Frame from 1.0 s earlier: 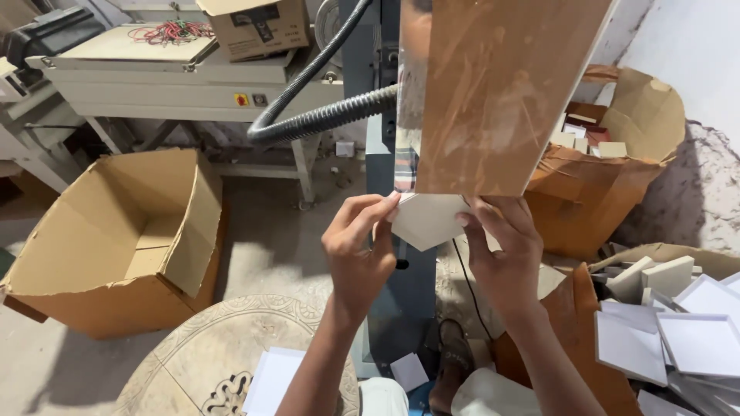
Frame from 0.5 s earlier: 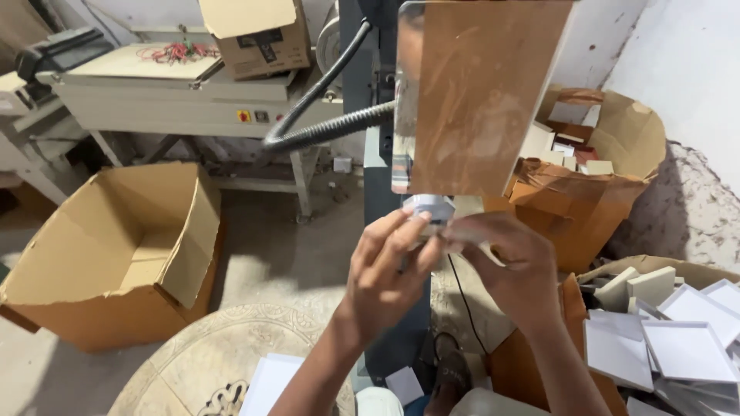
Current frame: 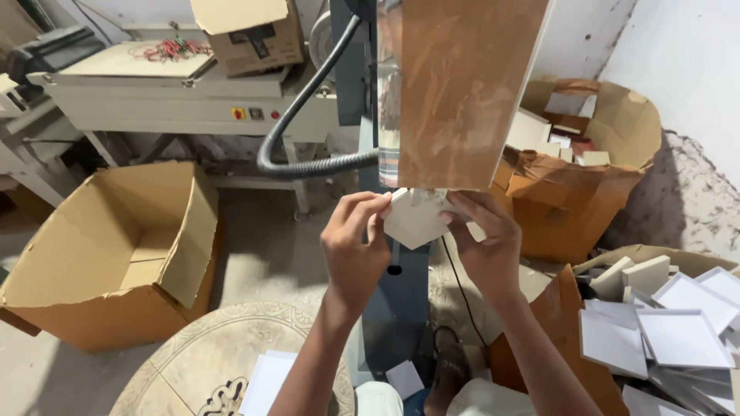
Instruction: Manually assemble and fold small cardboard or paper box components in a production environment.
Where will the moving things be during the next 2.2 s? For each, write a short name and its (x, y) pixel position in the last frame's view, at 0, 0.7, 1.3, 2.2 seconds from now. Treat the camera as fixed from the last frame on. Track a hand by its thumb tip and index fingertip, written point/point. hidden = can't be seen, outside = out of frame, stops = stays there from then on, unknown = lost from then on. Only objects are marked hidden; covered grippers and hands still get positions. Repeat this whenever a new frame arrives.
shallow white square cardboard box lid: (415, 216) (416, 220) (457, 310) (626, 386)
left hand: (380, 209)/(386, 193) (380, 212)/(388, 196) (418, 383)/(390, 242) outside/(383, 339)
right hand: (444, 217)/(449, 192) (448, 216)/(454, 196) (480, 352)/(478, 348) outside/(650, 385)

